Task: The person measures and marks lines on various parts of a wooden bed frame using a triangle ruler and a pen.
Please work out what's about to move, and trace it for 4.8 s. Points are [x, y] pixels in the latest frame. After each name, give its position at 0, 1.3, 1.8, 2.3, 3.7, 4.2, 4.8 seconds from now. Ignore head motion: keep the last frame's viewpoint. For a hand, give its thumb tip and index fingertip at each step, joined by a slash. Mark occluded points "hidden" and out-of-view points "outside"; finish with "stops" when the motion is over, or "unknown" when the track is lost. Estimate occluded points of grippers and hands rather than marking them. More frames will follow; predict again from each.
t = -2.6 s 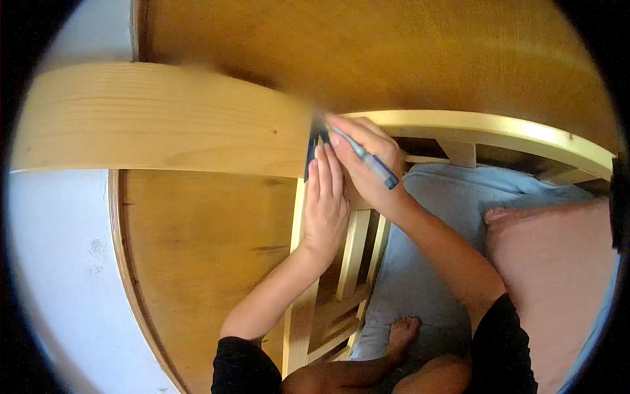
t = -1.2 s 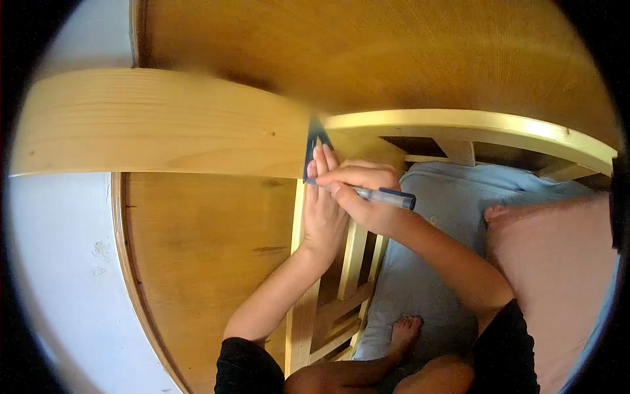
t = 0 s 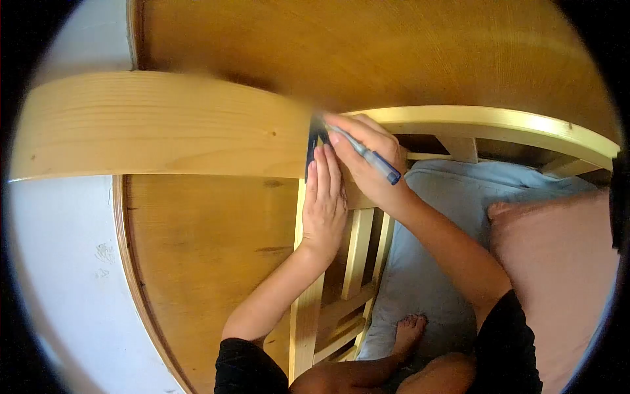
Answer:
blue triangle ruler: [317, 143] [318, 142] [316, 142] [314, 144] [321, 179] [315, 186] [320, 185]
blue and clear pen: [362, 151] [363, 196] [361, 148] [365, 160] [347, 173] [345, 193] [365, 200]
left hand: [337, 186]/[331, 151] [339, 181]/[330, 148] [336, 186]/[332, 151] [337, 187]/[331, 153] [324, 225]/[320, 193] [334, 224]/[320, 196] [343, 231]/[326, 200]
right hand: [337, 135]/[331, 115] [336, 186]/[323, 180] [334, 131]/[329, 112] [339, 146]/[330, 136] [324, 179]/[330, 167] [332, 197]/[326, 195] [340, 188]/[351, 182]

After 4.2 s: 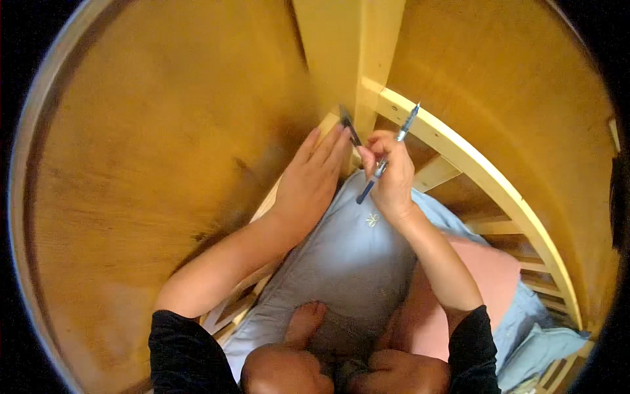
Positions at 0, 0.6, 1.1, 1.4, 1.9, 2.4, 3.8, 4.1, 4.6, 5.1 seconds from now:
blue triangle ruler: [350, 130] [359, 133] [363, 129] [359, 128] [374, 132] [378, 134] [370, 105] [367, 106] [368, 104] [363, 107]
blue and clear pen: [389, 153] [405, 168] [413, 165] [409, 163] [434, 160] [442, 162] [418, 143] [414, 137] stops
left hand: [332, 176]/[340, 142] [355, 186]/[359, 148] [378, 175]/[366, 136] [367, 164]/[348, 126] [367, 180]/[356, 136] [361, 145]/[364, 135] [382, 175]/[362, 125] [382, 173]/[361, 125] [387, 176]/[366, 127] unknown
right hand: [361, 149]/[373, 144] [375, 147]/[399, 148] [383, 143]/[406, 144] [377, 142]/[405, 140] [396, 137]/[424, 134] [402, 145]/[429, 135] [391, 116]/[405, 115] [384, 112]/[402, 111] stops

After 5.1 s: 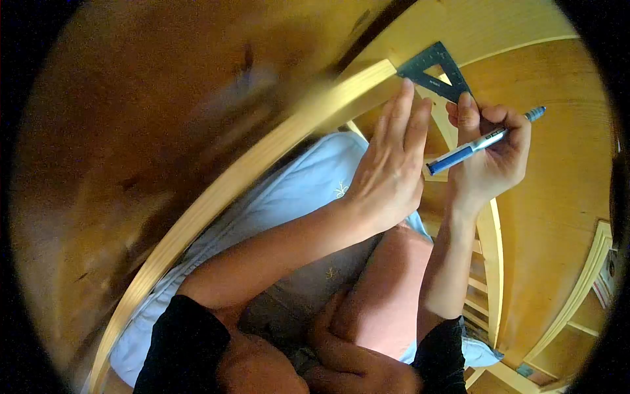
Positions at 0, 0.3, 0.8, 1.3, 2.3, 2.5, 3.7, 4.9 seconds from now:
blue triangle ruler: [439, 75] [438, 75] [439, 75] [440, 74] [440, 75] [440, 73] [439, 72] [425, 99]
blue and clear pen: [485, 141] [485, 141] [487, 140] [488, 139] [412, 150] [413, 144] [436, 179] [465, 167]
right hand: [465, 96]/[485, 107] [466, 98]/[486, 108] [468, 94]/[486, 108] [467, 92]/[486, 105] [393, 115]/[395, 88] [394, 109]/[399, 82] [425, 130]/[437, 99] [446, 116]/[455, 120]

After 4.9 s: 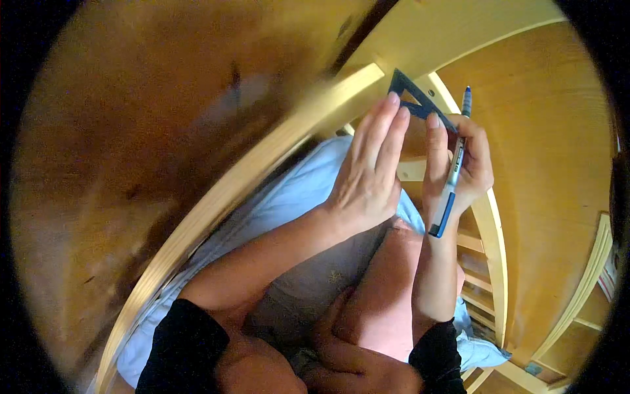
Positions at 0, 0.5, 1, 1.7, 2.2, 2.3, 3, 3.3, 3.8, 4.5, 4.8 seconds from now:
blue triangle ruler: [411, 99] [415, 143] [406, 100] [401, 85] [397, 74] [396, 72] [395, 73] [396, 74] [396, 73] [398, 76] [400, 78]
blue and clear pen: [455, 164] [463, 180] [441, 156] [450, 139] [451, 128] [451, 126] [450, 126] [451, 126] [450, 126] [451, 131] [464, 183]
left hand: [386, 162]/[404, 107] [403, 145]/[396, 135] [395, 130]/[372, 101] [399, 140]/[402, 80] [404, 136]/[403, 74] [404, 136]/[402, 74] [400, 134]/[403, 72] [400, 134]/[405, 71] [397, 134]/[406, 72] [388, 133]/[400, 77] [386, 134]/[392, 75]
right hand: [433, 115]/[442, 118] [439, 149]/[467, 134] [430, 133]/[441, 128] [420, 110]/[450, 112] [418, 101]/[448, 101] [417, 99]/[448, 99] [418, 96]/[448, 97] [418, 96]/[449, 98] [417, 96]/[448, 97] [416, 102]/[454, 100] [466, 173]/[455, 121]

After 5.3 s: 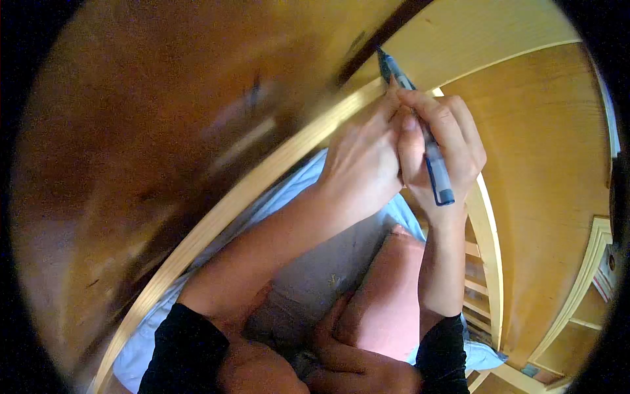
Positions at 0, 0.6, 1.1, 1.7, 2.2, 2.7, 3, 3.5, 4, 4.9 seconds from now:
blue and clear pen: [421, 126] [414, 119] [413, 123] [392, 124] [388, 124] [403, 139] [414, 157] [412, 158] [393, 118] [443, 182]
left hand: [411, 145]/[411, 116] [416, 149]/[407, 116] [418, 151]/[406, 111] [415, 156]/[398, 103] [420, 148]/[403, 96] [416, 136]/[394, 95] [409, 151]/[399, 85] [400, 141]/[392, 74] [414, 146]/[395, 117] [390, 150]/[402, 92]
right hand: [412, 110]/[409, 92] [400, 116]/[401, 89] [407, 113]/[399, 87] [383, 126]/[388, 88] [384, 118]/[380, 86] [397, 135]/[401, 99] [407, 145]/[409, 117] [393, 166]/[408, 117] [388, 117]/[384, 82] [440, 169]/[440, 144]

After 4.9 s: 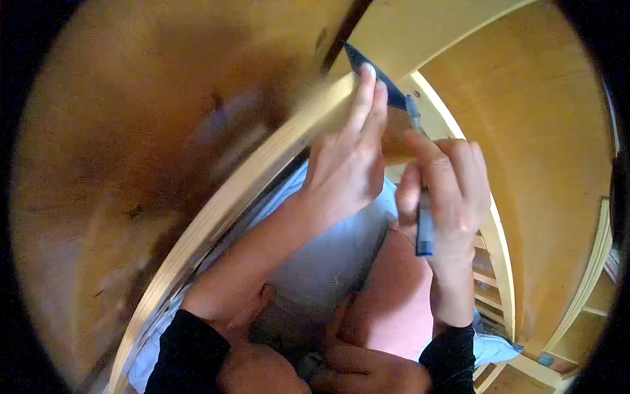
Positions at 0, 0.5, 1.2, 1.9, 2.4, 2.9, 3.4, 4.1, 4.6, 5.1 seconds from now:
blue triangle ruler: [376, 81] [375, 83] [427, 151] [395, 96] [405, 90] [394, 79] [415, 80] [401, 69] [408, 69] [393, 67]
blue and clear pen: [421, 174] [446, 133] [453, 178] [438, 151] [457, 188] [448, 185] [415, 131] [395, 111] [397, 113] [387, 114]
left hand: [371, 146]/[375, 85] [368, 143]/[384, 85] [356, 171]/[373, 125] [386, 103]/[374, 113] [397, 97]/[384, 111] [387, 86]/[375, 114] [401, 82]/[389, 112] [390, 77]/[380, 100] [393, 79]/[385, 104] [383, 104]/[376, 118]
right hand: [417, 161]/[413, 134] [401, 121]/[433, 116] [428, 166]/[440, 176] [410, 170]/[430, 164] [451, 186]/[462, 151] [441, 190]/[451, 156] [389, 139]/[424, 111] [377, 121]/[389, 101] [377, 122]/[396, 104] [361, 117]/[364, 97]

